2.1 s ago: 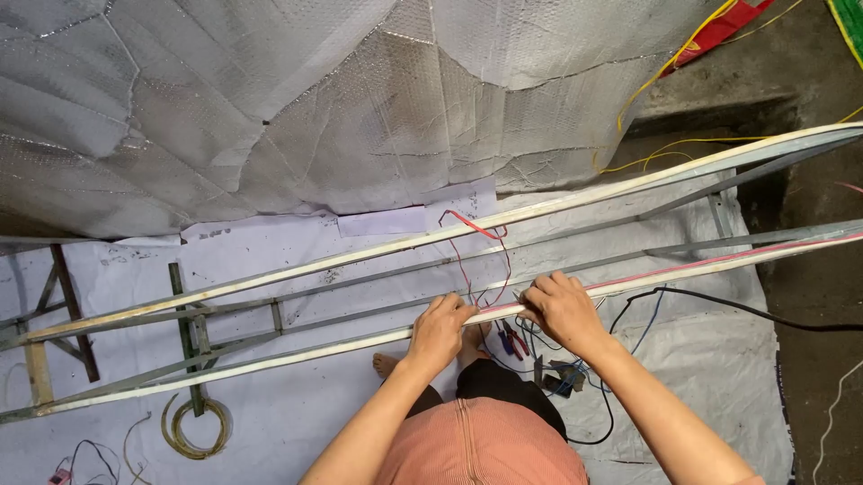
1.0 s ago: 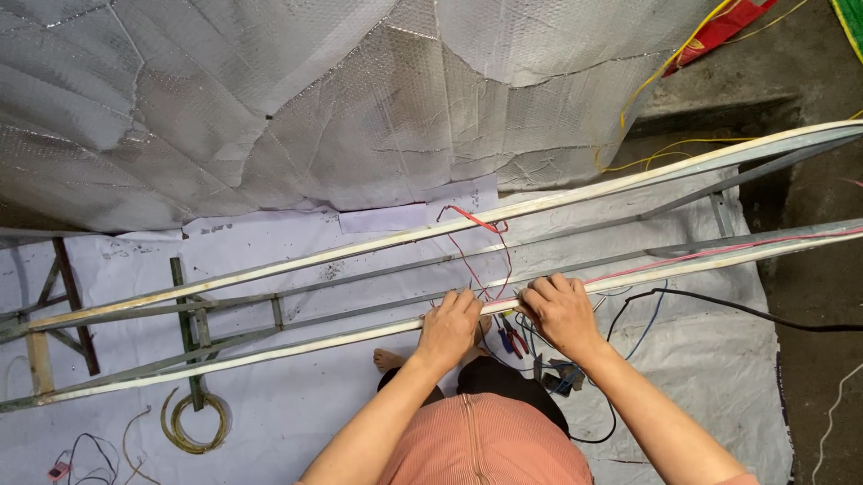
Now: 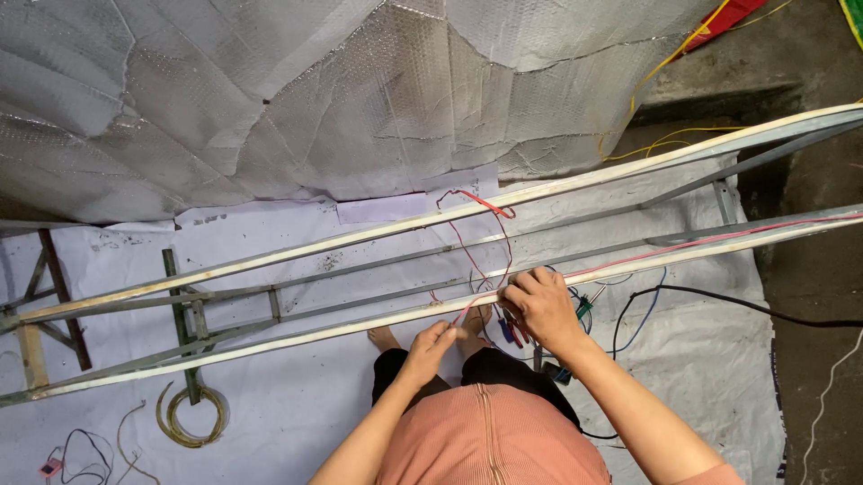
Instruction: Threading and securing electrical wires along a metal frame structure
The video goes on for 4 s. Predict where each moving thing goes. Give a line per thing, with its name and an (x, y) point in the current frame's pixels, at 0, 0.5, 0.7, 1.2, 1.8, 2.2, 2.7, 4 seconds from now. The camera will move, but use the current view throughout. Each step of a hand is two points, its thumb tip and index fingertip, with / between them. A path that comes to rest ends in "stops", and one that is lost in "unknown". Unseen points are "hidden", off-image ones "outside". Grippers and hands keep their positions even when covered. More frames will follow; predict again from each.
thin red electrical wire: (467, 310) (358, 325) (358, 327) (351, 314) (385, 311) (408, 312) (402, 310) (395, 313)
left hand: (454, 330)/(465, 335) (273, 340)/(272, 350) (291, 333)/(293, 332) (289, 323)/(294, 321) (359, 312)/(362, 305) (392, 323)/(384, 316) (391, 318)/(383, 314) (374, 318)/(378, 320)
right hand: (503, 298)/(507, 295) (499, 298)/(505, 293) (492, 306)/(501, 297) (450, 310)/(456, 303) (443, 311)/(448, 304) (438, 312)/(445, 307) (415, 316)/(420, 310) (415, 318)/(427, 316)

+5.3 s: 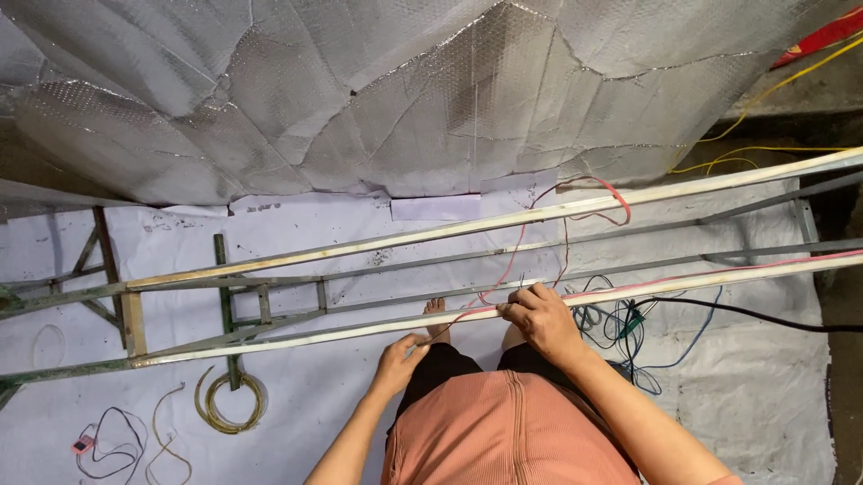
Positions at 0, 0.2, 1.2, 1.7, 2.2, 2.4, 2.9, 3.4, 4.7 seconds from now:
thin red electrical wire: (456, 321) (423, 338) (447, 294) (454, 309) (412, 316) (388, 325) (408, 324) (347, 341) (329, 328)
left hand: (426, 345)/(430, 340) (375, 372)/(378, 371) (433, 311)/(431, 288) (431, 315)/(434, 319) (378, 316)/(391, 310) (353, 368)/(360, 370) (388, 350)/(389, 348) (289, 364)/(296, 361) (301, 333)/(306, 331)
right hand: (504, 312)/(502, 309) (504, 312)/(499, 308) (499, 315)/(507, 312) (495, 314)/(504, 311) (453, 315)/(465, 319) (457, 316)/(458, 314) (453, 319)/(455, 315) (463, 319)/(466, 315) (391, 337)/(401, 314)

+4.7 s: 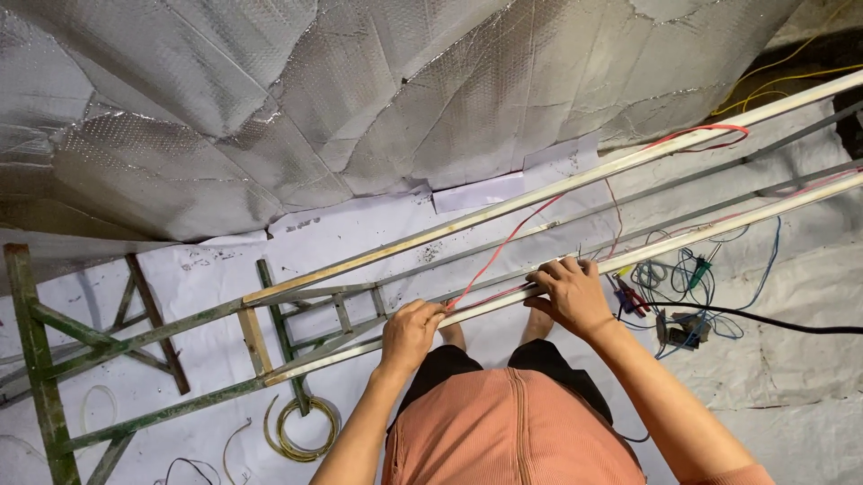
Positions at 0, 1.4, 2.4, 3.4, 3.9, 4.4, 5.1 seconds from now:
right hand: (529, 305)/(535, 280) (533, 296)/(533, 290) (529, 295)/(533, 288) (520, 300)/(527, 295) stops

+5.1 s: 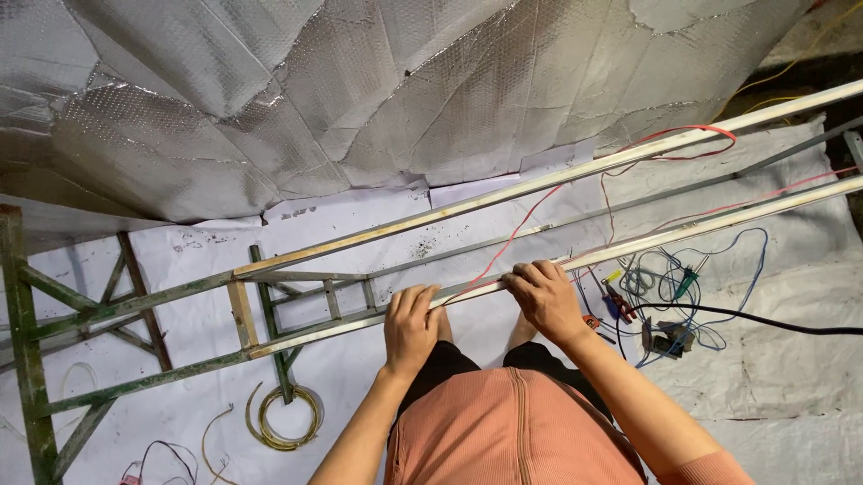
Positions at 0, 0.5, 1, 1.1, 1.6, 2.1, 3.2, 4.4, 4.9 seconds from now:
thin red electrical wire: (465, 291) (452, 290) (427, 350) (417, 362) (412, 358) (416, 360) (416, 295) (512, 272) (528, 244)
left hand: (440, 307)/(436, 288) (429, 338)/(412, 313) (388, 357)/(401, 358) (374, 351)/(380, 361) (369, 327)/(369, 315) (371, 320)/(374, 314) (423, 341)/(425, 342) (437, 363)/(444, 362) (436, 362)/(443, 361)
right hand: (506, 285)/(507, 280) (509, 287)/(506, 277) (507, 288)/(506, 276) (507, 288)/(510, 278) (514, 289)/(512, 279) (475, 343)/(471, 333) (399, 320)/(383, 331) (693, 183)/(690, 180) unknown

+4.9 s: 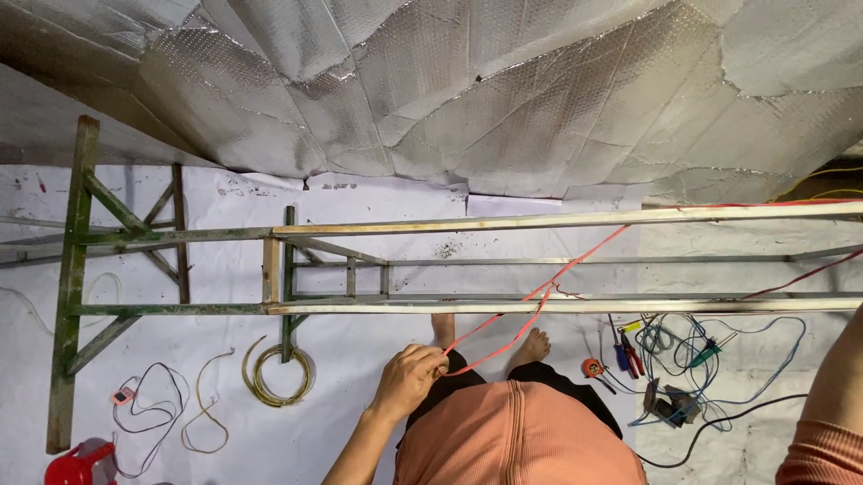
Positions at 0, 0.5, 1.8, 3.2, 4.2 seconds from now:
thin red electrical wire: (556, 278) (562, 239) (399, 284) (458, 319) (399, 315)
left hand: (436, 368)/(444, 368) (438, 372)/(444, 377) (334, 333)/(349, 322) (356, 442)/(356, 466) (326, 366)/(328, 376)

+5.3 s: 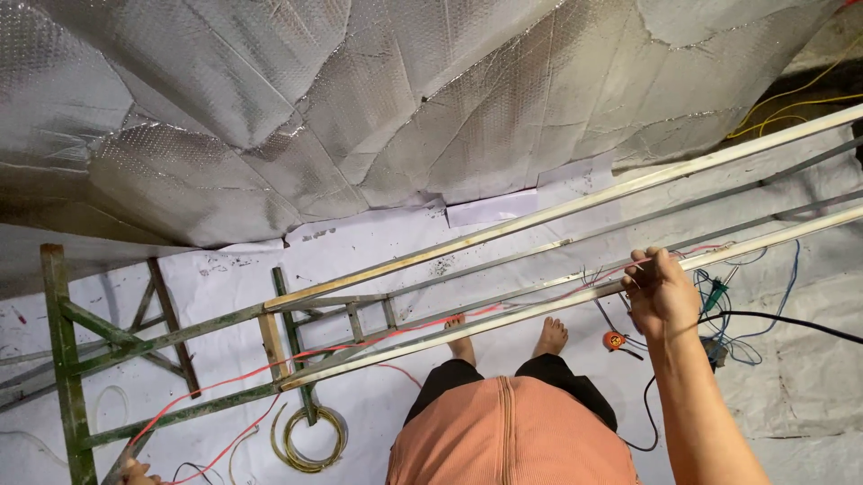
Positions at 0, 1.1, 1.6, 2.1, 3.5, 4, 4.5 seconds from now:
thin red electrical wire: (391, 335) (534, 313) (527, 316) (522, 318) (433, 350) (405, 354) (376, 381)
left hand: (158, 428)/(139, 450) (496, 326)/(504, 323) (490, 331)/(495, 326) (485, 328)/(488, 325) (381, 386)/(386, 382) (385, 364)/(387, 364) (326, 420)/(332, 414)
right hand: (662, 252)/(651, 252) (691, 256)/(683, 250) (698, 258)/(718, 245) (687, 260)/(699, 243) (525, 303)/(518, 305) (432, 358)/(424, 343) (425, 346)/(422, 347)

